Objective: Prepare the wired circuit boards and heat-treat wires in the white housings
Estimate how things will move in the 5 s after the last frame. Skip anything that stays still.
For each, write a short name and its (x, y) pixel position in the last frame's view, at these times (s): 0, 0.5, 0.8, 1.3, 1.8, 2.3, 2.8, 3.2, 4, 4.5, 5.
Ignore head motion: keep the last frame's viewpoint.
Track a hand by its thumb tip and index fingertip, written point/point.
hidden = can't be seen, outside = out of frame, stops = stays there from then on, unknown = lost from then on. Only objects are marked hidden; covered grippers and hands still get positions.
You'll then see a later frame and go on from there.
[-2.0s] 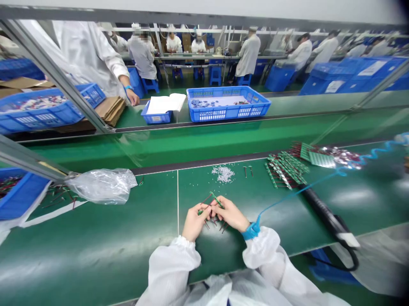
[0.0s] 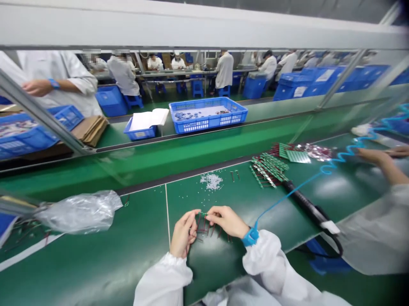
bunch of small wired circuit boards: (201, 223) (204, 226) (204, 227) (203, 225) (204, 228) (202, 224) (204, 235) (204, 230) (201, 230) stops
left hand: (196, 212)/(200, 211) (204, 220)/(206, 224) (201, 215)/(201, 226) (201, 216)/(201, 227) (203, 218)/(203, 226) (199, 216)/(199, 222) (202, 220)/(204, 228) (198, 220)/(201, 226) (199, 215)/(200, 225) (197, 215)/(201, 220) (199, 216)/(200, 221)
right hand: (207, 216)/(206, 222) (210, 216)/(208, 224) (211, 222)/(201, 216) (208, 217)/(203, 216) (208, 221)/(203, 214) (208, 216)/(205, 220) (204, 225)/(205, 226) (204, 223)/(207, 226) (201, 220)/(203, 220) (202, 216)/(202, 222) (203, 217)/(201, 222)

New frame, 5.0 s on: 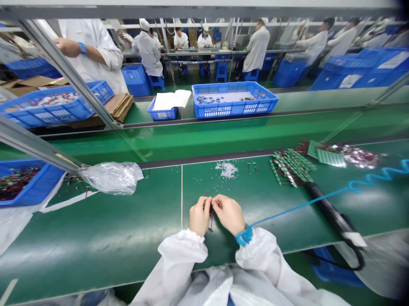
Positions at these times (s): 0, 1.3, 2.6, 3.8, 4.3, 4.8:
bunch of small wired circuit boards: (211, 210) (183, 206) hidden hidden hidden hidden
left hand: (210, 199)/(211, 203) (182, 193)/(182, 194) unknown
right hand: (214, 200)/(212, 204) (205, 200)/(208, 200) unknown

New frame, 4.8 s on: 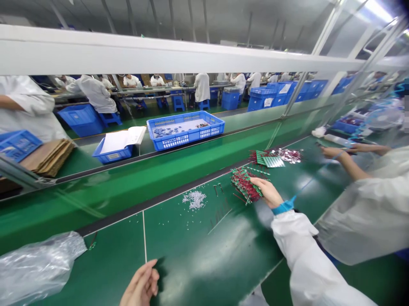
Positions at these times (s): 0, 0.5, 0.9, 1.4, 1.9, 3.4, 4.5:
green circuit board strip with wires: (219, 219) (207, 233) (197, 247) (190, 257) (190, 262) (190, 267) (191, 262)
left hand: (158, 264)/(161, 259) (203, 248)/(203, 237) (190, 253)/(196, 250) (187, 255)/(191, 255) (186, 257)/(190, 267) (185, 263)/(191, 257) (190, 261)/(195, 275)
right hand: (250, 178)/(248, 180) (246, 187)/(248, 183) (203, 240)/(197, 234) (195, 242)/(191, 245) (194, 248)/(191, 252) (192, 252)/(191, 250) (197, 250)/(198, 255)

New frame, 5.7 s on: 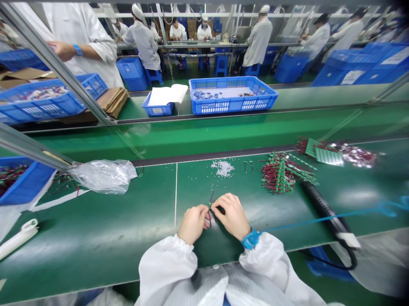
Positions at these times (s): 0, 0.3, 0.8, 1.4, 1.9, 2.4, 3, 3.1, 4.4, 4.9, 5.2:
green circuit board strip with wires: (210, 209) (213, 207) (221, 207) (228, 211) (228, 211) hidden hidden hidden hidden hidden hidden
green circuit board strips with red wires: hidden hidden hidden (289, 176) (233, 200) (222, 204) (218, 205) stops
left hand: (208, 208)/(211, 218) (208, 208)/(213, 212) (212, 205)/(214, 201) (220, 214)/(224, 209) (223, 208)/(226, 193) (214, 205)/(218, 205) (218, 203)/(218, 213) (217, 203)/(217, 213) (214, 209)/(213, 220) (211, 206)/(211, 216) (214, 207)/(215, 217)
right hand: (212, 208)/(212, 211) (221, 203)/(219, 202) (235, 195)/(230, 190) (288, 175)/(286, 172) (245, 199)/(241, 200) (224, 201)/(224, 197) (220, 204)/(218, 199) (220, 204)/(218, 201) (219, 208)/(217, 207) stops

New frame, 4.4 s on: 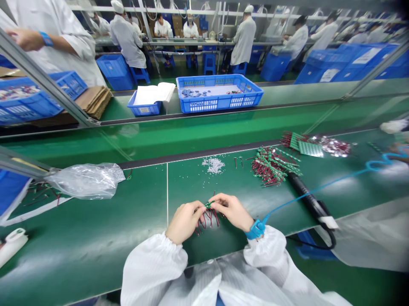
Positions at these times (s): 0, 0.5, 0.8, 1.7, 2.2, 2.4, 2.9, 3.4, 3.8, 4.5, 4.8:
left hand: (205, 207)/(206, 217) (203, 204)/(204, 213) (205, 205)/(207, 214) (211, 209)/(213, 218) (207, 204)/(208, 212) (207, 204)/(208, 215) (210, 206)/(212, 213) (211, 203)/(211, 206) (211, 204)/(212, 212) (212, 204)/(212, 206) (212, 203)/(212, 206)
right hand: (211, 205)/(209, 204) (211, 203)/(209, 202) (214, 203)/(211, 202) (217, 206)/(213, 199) (215, 204)/(213, 202) (215, 204)/(213, 203) (218, 201)/(217, 203) (214, 202)/(210, 201) (218, 200)/(214, 200) (218, 202)/(215, 194) (213, 201)/(210, 200)

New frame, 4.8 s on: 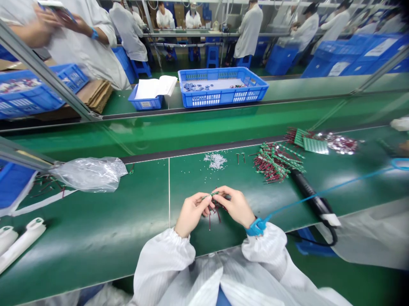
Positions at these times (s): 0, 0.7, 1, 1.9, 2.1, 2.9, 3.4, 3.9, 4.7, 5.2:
green circuit board strips with red wires: (212, 198) (211, 198) (212, 197) (210, 197) (210, 198) (210, 199) (219, 200) (223, 202) stops
green circuit board strips with red wires: hidden hidden hidden hidden hidden hidden hidden (277, 168) (224, 182) (217, 185)
left hand: (213, 198)/(213, 201) (211, 196)/(212, 198) (210, 195)/(212, 199) (210, 196)/(212, 200) (211, 197)/(212, 199) (209, 197)/(212, 199) (207, 199)/(209, 200) (214, 202)/(215, 201) (207, 193)/(198, 176) (204, 192)/(207, 197)
right hand: (214, 196)/(211, 195) (215, 194)/(212, 196) (214, 194)/(213, 198) (213, 193)/(212, 195) (212, 195)/(212, 194) (213, 196)/(211, 197) (226, 194)/(223, 191) (274, 169)/(281, 165) (237, 181)/(237, 182) (230, 186)/(228, 186)

